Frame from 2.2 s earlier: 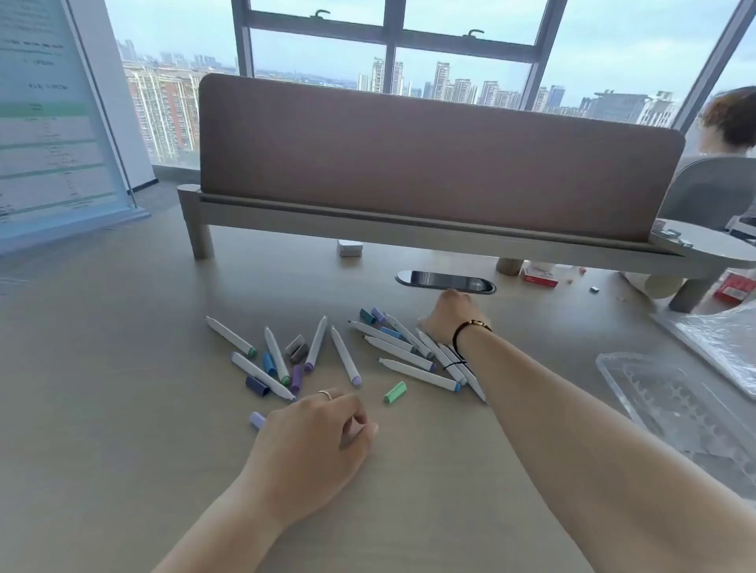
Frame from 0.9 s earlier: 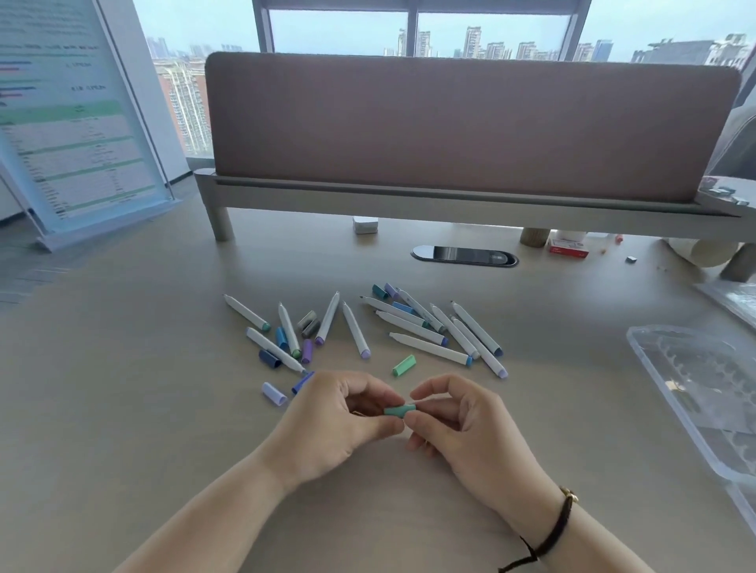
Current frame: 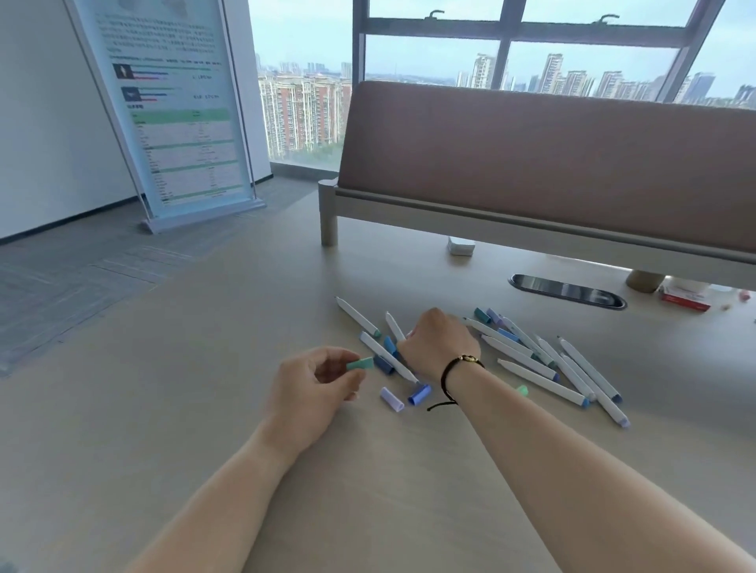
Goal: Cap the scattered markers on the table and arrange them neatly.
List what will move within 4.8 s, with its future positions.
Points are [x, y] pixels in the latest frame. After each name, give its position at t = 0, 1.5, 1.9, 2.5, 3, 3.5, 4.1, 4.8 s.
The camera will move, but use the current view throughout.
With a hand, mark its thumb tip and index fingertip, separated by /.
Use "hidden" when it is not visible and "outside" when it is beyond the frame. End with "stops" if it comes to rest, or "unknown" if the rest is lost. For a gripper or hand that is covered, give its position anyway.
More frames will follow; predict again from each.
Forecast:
teal marker cap: [360, 364] [473, 402] [342, 347] [321, 338] [402, 379] [495, 406] [495, 409] [489, 409]
white marker with teal end: [359, 318] [359, 318] [359, 318] [353, 300] [508, 407] [593, 429] [581, 425] [574, 419]
white marker with green end: [396, 328] [510, 409] [426, 367] [435, 371] [444, 375] stops
left hand: [359, 375]/[359, 361] [482, 413]/[488, 402] [343, 353]/[343, 343] [318, 343]/[318, 332] [402, 387]/[408, 377] [509, 422]/[513, 408] [518, 428]/[510, 407] [515, 432]/[505, 410]
right hand: [419, 345]/[419, 350] [513, 417]/[525, 420] [413, 355]/[416, 360] [366, 311]/[373, 320] [514, 422]/[515, 410] [622, 450]/[615, 434] [639, 454]/[595, 424] [620, 435]/[604, 427]

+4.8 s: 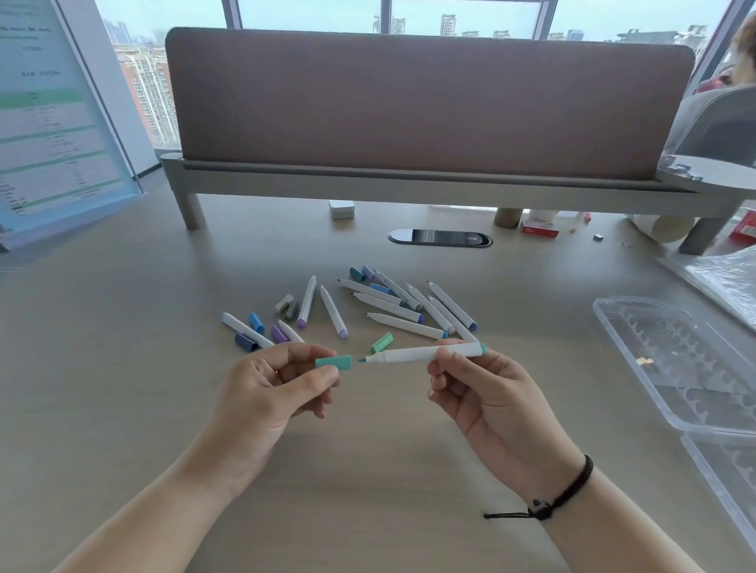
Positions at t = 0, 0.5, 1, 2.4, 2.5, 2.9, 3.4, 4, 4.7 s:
teal marker cap: [333, 363] [342, 374] [341, 381] [332, 420] stops
white marker with teal end: [423, 353] [410, 370] [408, 377] [385, 419] stops
green marker cap: [382, 343] [382, 343] [382, 343] [382, 343] [382, 343] [382, 343] [358, 348] [321, 356] [340, 400]
white marker with green end: [291, 333] [291, 333] [291, 333] [297, 336] [301, 324] [451, 323] [459, 320] [413, 363] [410, 401]
left hand: [337, 378]/[340, 359] [352, 385]/[351, 366] [357, 387]/[353, 379] [244, 335]/[260, 340] [251, 337]/[267, 339] [325, 354]/[326, 359] [394, 333]/[389, 341] [335, 368]/[336, 352] [353, 405]/[363, 390]
right hand: [438, 358]/[428, 354] [416, 379]/[407, 369] [417, 384]/[407, 377] [313, 336]/[323, 348] [316, 332]/[325, 344] [456, 345]/[456, 349] [460, 339]/[463, 347] [422, 377]/[427, 380] [400, 403]/[405, 406]

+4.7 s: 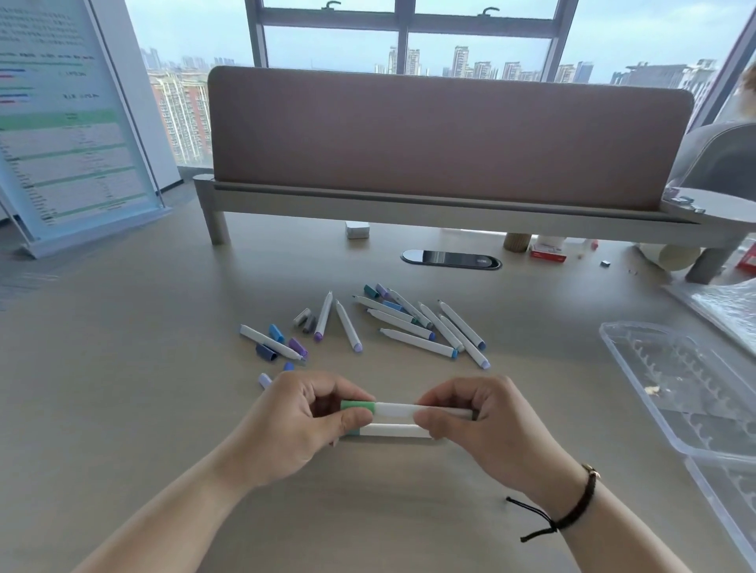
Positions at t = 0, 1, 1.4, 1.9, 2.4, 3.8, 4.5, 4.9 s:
green marker cap: [358, 408] [342, 394] stops
white marker with green end: [423, 411] [383, 396] [389, 400] stops
sky-blue marker cap: [276, 334] [276, 334] [276, 334] [276, 334] [276, 334] [336, 347] [354, 366] [354, 368]
white marker with sky-blue end: [419, 343] [419, 343] [410, 340] [392, 350] [392, 369] [420, 359] [420, 366] [418, 372]
left hand: [370, 413]/[379, 399] [261, 327]/[271, 327] [274, 339]/[285, 332] [235, 327]/[246, 318] [255, 316]/[272, 308] [349, 363]/[344, 339] [374, 367]/[367, 361] [362, 375]/[365, 374]
right hand: [413, 413]/[418, 415] [385, 393]/[385, 394] [422, 348]/[430, 355] [406, 365]/[408, 372] [408, 383]/[408, 389] [429, 369]/[424, 360] [420, 373]/[418, 373] [418, 377]/[417, 380]

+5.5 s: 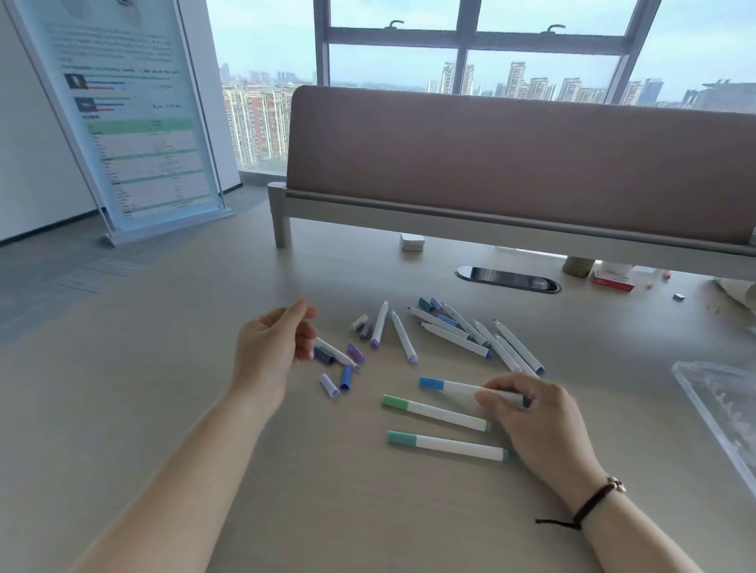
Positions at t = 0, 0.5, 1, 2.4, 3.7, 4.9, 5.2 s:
white marker with sky-blue end: [483, 393] [460, 399] [463, 404] [469, 406] stops
royal-blue marker cap: [346, 377] [346, 377] [351, 371] [388, 356] [418, 362] [435, 429] [359, 373]
white marker with navy end: [520, 347] [520, 347] [520, 347] [515, 339] [486, 375] [486, 390] [494, 377]
left hand: [301, 300]/[317, 317] [331, 327]/[334, 348] [359, 373]/[345, 372] [384, 362]/[388, 347] [425, 373]/[412, 354] [442, 442]/[434, 432] [359, 377]/[350, 389]
right hand: [479, 396]/[480, 397] [465, 399]/[468, 405] [477, 398]/[478, 408] [532, 353]/[528, 364] [496, 390]/[493, 374] [472, 405]/[472, 412] [502, 391]/[486, 384]

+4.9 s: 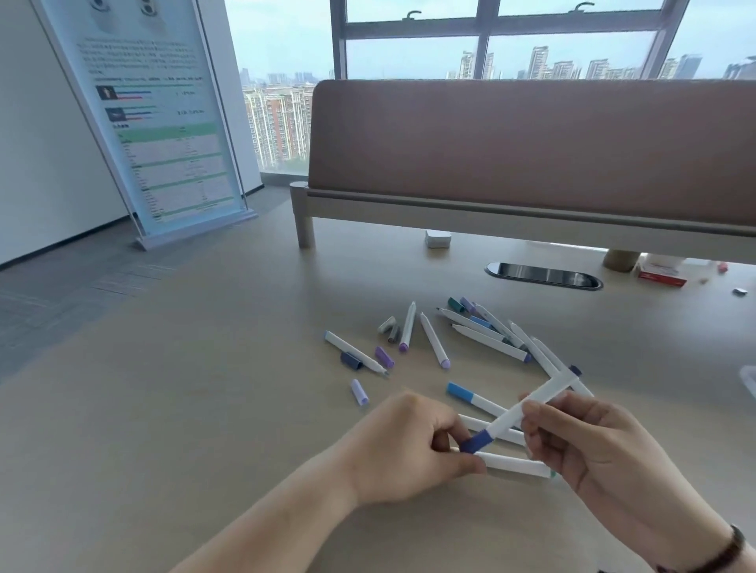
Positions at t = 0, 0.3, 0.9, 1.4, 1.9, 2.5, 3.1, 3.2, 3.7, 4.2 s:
royal-blue marker cap: [476, 443] [391, 381] stops
navy marker cap: [351, 360] [354, 362] [360, 364] [480, 373] [487, 385] [490, 399] [490, 386] [505, 386] [476, 386] [482, 385]
white marker with navy end: [534, 402] [551, 389] [560, 402] [597, 383] [583, 381] [599, 396] [586, 408] [586, 406] [524, 406] [538, 405]
left hand: [485, 459]/[475, 447] [391, 384]/[382, 398] [347, 362]/[360, 363] [471, 375]/[462, 367] [462, 391]/[473, 382] [469, 402]/[481, 403] [402, 343]/[409, 350] [365, 327]/[377, 333] [393, 379]/[393, 381] [392, 385]/[394, 373]
right hand: [521, 421]/[519, 426] [559, 407]/[533, 395] [555, 413]/[521, 403] [567, 384]/[558, 386] [556, 387]/[544, 381] [547, 396]/[524, 395] [535, 408]/[540, 401] [543, 402]/[547, 400] [519, 402]/[514, 398] [503, 337]/[503, 341]

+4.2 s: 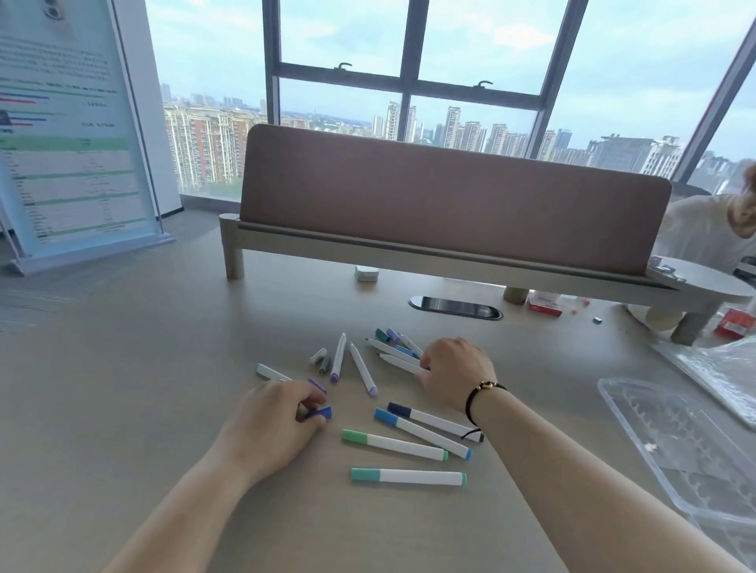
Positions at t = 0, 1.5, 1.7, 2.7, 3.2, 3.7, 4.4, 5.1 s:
green marker cap: [354, 437] [354, 437] [354, 437] [354, 437] [354, 437] [354, 437] [311, 475] [311, 474]
white marker with green end: [405, 448] [405, 448] [405, 448] [405, 448] [405, 448] [405, 448] [361, 487] [369, 490]
sky-blue marker cap: [386, 417] [386, 417] [386, 417] [386, 417] [386, 417] [386, 417] [348, 460] [349, 460]
white marker with sky-blue end: [432, 438] [432, 438] [432, 438] [432, 438] [432, 438] [432, 438] [374, 466] [384, 469]
royal-blue marker cap: [319, 413] [376, 400] [382, 410] [380, 420] [373, 426] [378, 424] [345, 470] [347, 471]
white marker with royal-blue end: [405, 366] [457, 405] [452, 411] [443, 428] [426, 441] [427, 443] [375, 477] [386, 482]
navy marker cap: [399, 410] [399, 410] [399, 410] [399, 410] [399, 410] [399, 410] [352, 450] [352, 450]
white marker with navy end: [445, 425] [445, 425] [445, 425] [445, 425] [445, 425] [445, 425] [378, 456] [378, 457]
purple marker cap: [318, 386] [318, 386] [318, 386] [318, 386] [318, 386] [318, 386] [318, 386] [296, 374]
left hand: [322, 414]/[324, 403] [396, 416]/[382, 390] [389, 426]/[395, 403] [390, 438]/[402, 409] [340, 390]/[351, 381] [341, 390]/[356, 381] [293, 363]/[302, 349] [227, 348]/[240, 340]
right hand: [422, 363]/[423, 367] [481, 417]/[468, 408] [467, 420]/[459, 413] [447, 433]/[449, 435] [432, 444]/[433, 441] [432, 445]/[430, 427] [386, 481]/[376, 479] [285, 373]/[306, 374]

